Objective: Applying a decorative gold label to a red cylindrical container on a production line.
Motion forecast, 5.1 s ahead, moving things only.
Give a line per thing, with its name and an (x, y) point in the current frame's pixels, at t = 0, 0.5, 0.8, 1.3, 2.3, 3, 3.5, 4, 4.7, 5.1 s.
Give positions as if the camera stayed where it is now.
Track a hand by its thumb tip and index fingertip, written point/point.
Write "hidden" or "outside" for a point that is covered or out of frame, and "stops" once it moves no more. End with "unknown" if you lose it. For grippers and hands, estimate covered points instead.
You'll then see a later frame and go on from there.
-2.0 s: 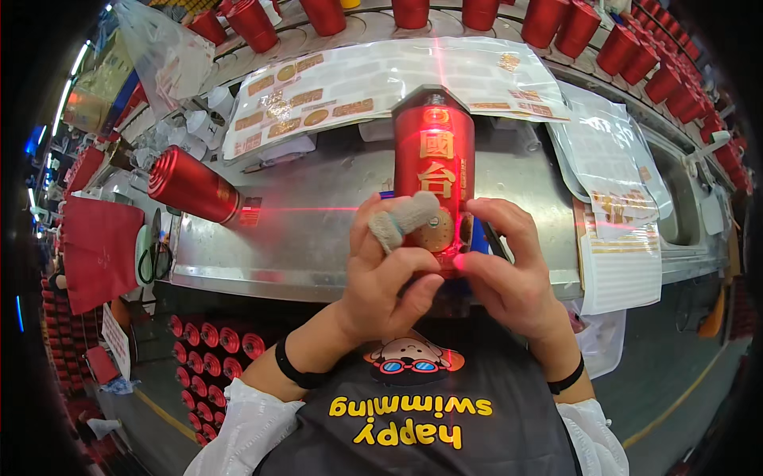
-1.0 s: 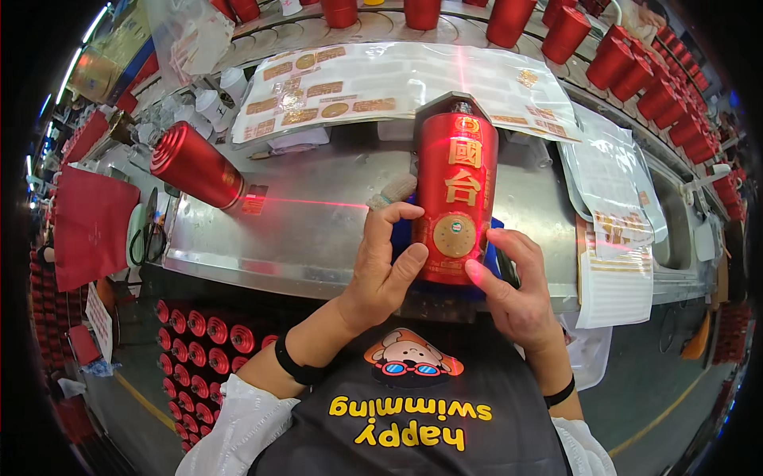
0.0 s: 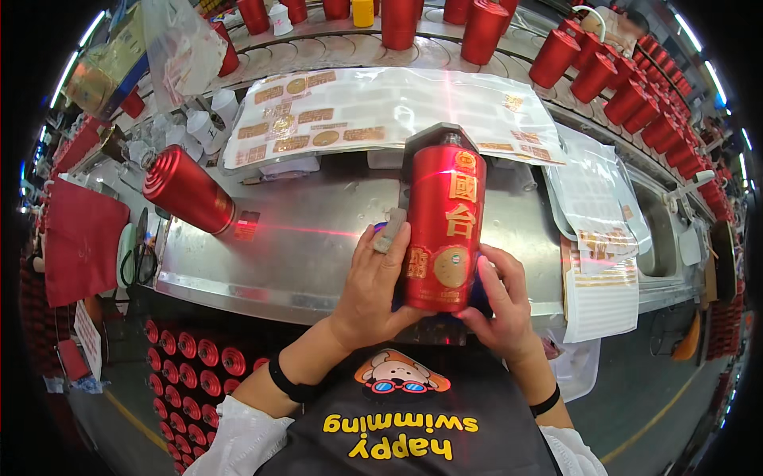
red cylindrical bottle with gold characters: (445, 224) (443, 225) (443, 225) (443, 224) (432, 223) (429, 222) (456, 223) (450, 213) (447, 224) (446, 224)
dark green plastic scraper: hidden hidden hidden hidden (496, 288) (487, 288) (488, 285) (499, 276) (509, 271) (502, 272)
rectangular gold label: hidden hidden hidden hidden (435, 263) (431, 264) (460, 267) (471, 275) (459, 264) (454, 265)
left hand: (433, 307)/(406, 226) (429, 311)/(402, 224) (417, 294)/(397, 214) (423, 273)/(400, 211) (414, 308)/(391, 223) (414, 308)/(391, 224) (447, 256)/(464, 221) (459, 263)/(467, 253) (414, 282)/(401, 231) (429, 308)/(417, 241)
right hand: (453, 313)/(475, 258) (452, 314)/(471, 259) (456, 312)/(472, 262) (455, 311)/(475, 262) (499, 271)/(493, 259) (489, 272)/(480, 260) (489, 271)/(480, 255) (482, 279)/(479, 262) (488, 274)/(491, 276) (482, 272)/(484, 276)

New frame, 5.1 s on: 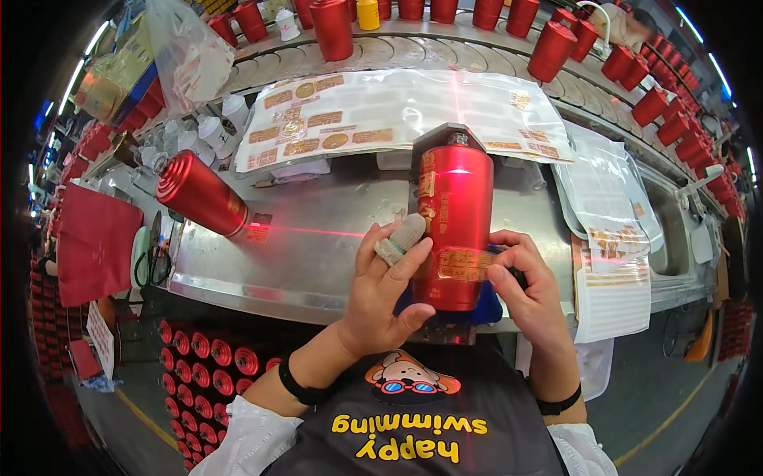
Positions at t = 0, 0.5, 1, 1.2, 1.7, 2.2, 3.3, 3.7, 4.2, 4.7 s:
dark green plastic scraper: (510, 271) (507, 267) (507, 267) (506, 266) (483, 271) (505, 279) (517, 276) (494, 304) (513, 291) (503, 305)
left hand: (437, 307)/(424, 241) (443, 248)/(416, 193) (442, 247)/(414, 191) (450, 254)/(415, 191) (444, 255)/(410, 190) (466, 300)/(454, 215) (445, 302)/(418, 213) (446, 301)/(414, 217) (442, 306)/(411, 220) (436, 293)/(435, 240)
right hand: (490, 271)/(493, 275) (485, 266)/(488, 272) (485, 267)/(487, 272) (482, 267)/(485, 270) (492, 250)/(494, 226) (513, 260)/(509, 256) (518, 265)/(523, 245) (487, 308)/(494, 290) (506, 292)/(513, 276) (503, 291)/(502, 285)

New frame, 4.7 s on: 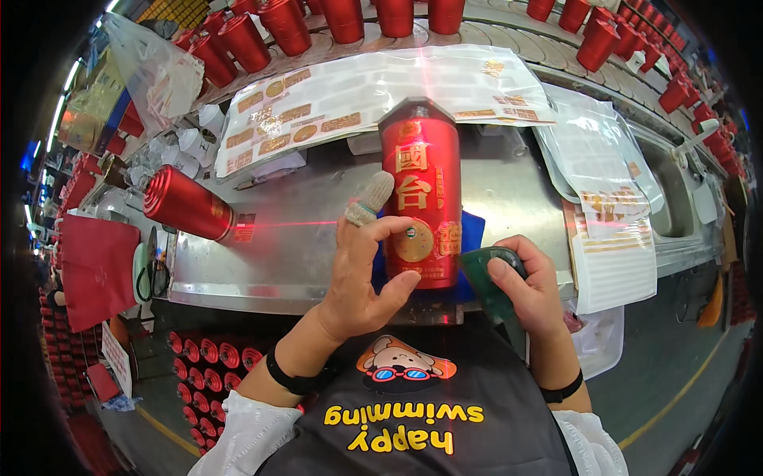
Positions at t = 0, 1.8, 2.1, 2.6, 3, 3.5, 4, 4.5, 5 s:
dark green plastic scraper: (490, 280) (463, 275) (465, 277) (476, 297) (472, 299) stops
left hand: (413, 273)/(405, 218) (409, 262)/(412, 232) (410, 262)/(412, 232) (412, 261)/(420, 236) (419, 259)/(435, 243) (419, 260)/(440, 244) (422, 263)/(441, 246) stops
right hand: (487, 266)/(488, 258) (463, 299)/(459, 283) (468, 295)/(467, 281) (481, 275)/(476, 272) (479, 273)/(471, 274) stops

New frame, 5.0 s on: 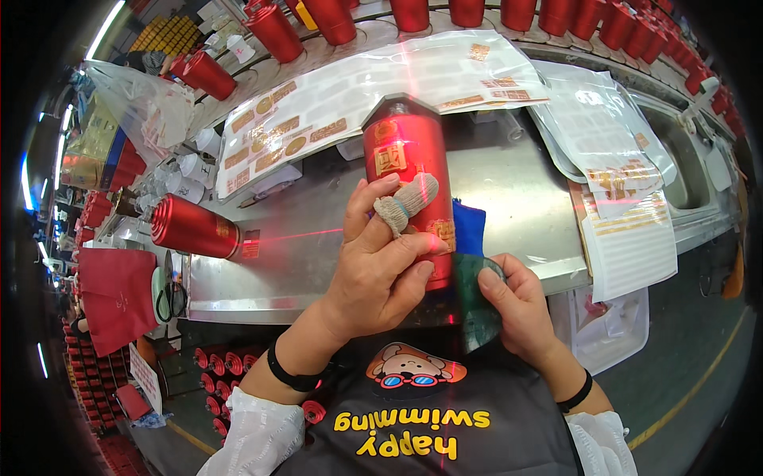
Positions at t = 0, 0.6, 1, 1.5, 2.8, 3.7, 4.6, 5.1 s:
dark green plastic scraper: (476, 300) (475, 299) (468, 300) (468, 301) (471, 296) (469, 282) (497, 279) (468, 313)
left hand: (420, 264)/(435, 246) (421, 264)/(434, 245) (408, 259)/(424, 243) (404, 260)/(424, 243) (416, 261)/(428, 245) stops
right hand: (481, 273)/(472, 271) (481, 274)/(471, 271) (470, 275)/(465, 273) (472, 276)/(465, 272) (479, 273)/(471, 268) (470, 300)/(468, 285) (483, 284)/(494, 264) (473, 285)/(471, 274)

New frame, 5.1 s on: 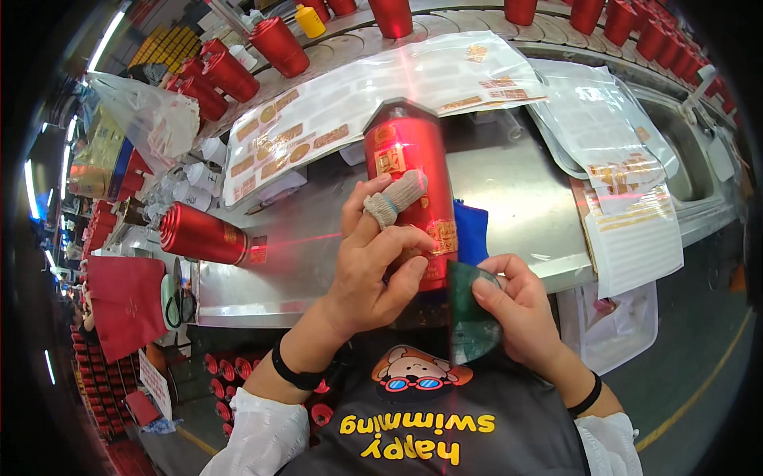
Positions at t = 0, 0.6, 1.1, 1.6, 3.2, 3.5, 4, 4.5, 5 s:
dark green plastic scraper: (472, 312) (457, 309) (454, 308) (459, 313) (473, 309) (501, 240) (460, 276) (488, 231) (505, 242)
left hand: (415, 260)/(424, 244) (409, 260)/(422, 243) (424, 262)/(437, 245) (430, 264)/(439, 246) (437, 268)/(446, 250) (420, 279)/(423, 249) (419, 287)/(394, 232) (431, 293)/(371, 218) (411, 254)/(369, 185)
right hand: (477, 284)/(475, 273) (466, 281)/(463, 269) (466, 283)/(461, 273) (470, 288)/(466, 279) (486, 277)/(478, 271) (491, 249)/(508, 220) (479, 287)/(467, 274) (475, 239)/(483, 213) (500, 222)/(499, 205)

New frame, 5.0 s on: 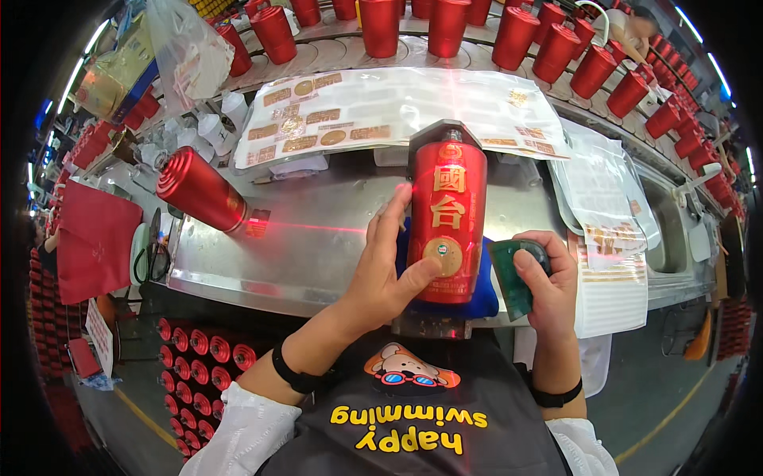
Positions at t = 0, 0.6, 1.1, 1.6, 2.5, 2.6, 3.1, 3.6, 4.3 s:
dark green plastic scraper: (514, 274) (507, 277) (488, 268) (517, 255) (501, 270) (499, 270) (504, 260) (515, 256) (514, 259)
left hand: (439, 267)/(403, 191) (445, 248)/(408, 186) (435, 257)/(409, 186) (434, 311)/(407, 203) (442, 306)/(416, 205) (439, 303)/(423, 207) (444, 299)/(424, 205) (424, 263)/(406, 196) (411, 265)/(413, 225)
right hand: (514, 256)/(515, 241) (509, 255)/(509, 244) (486, 250)/(490, 238) (517, 260)/(516, 230) (489, 294)/(479, 263) (486, 293)/(483, 257) (495, 267)/(506, 226) (515, 255)/(516, 222) (520, 253)/(519, 219)

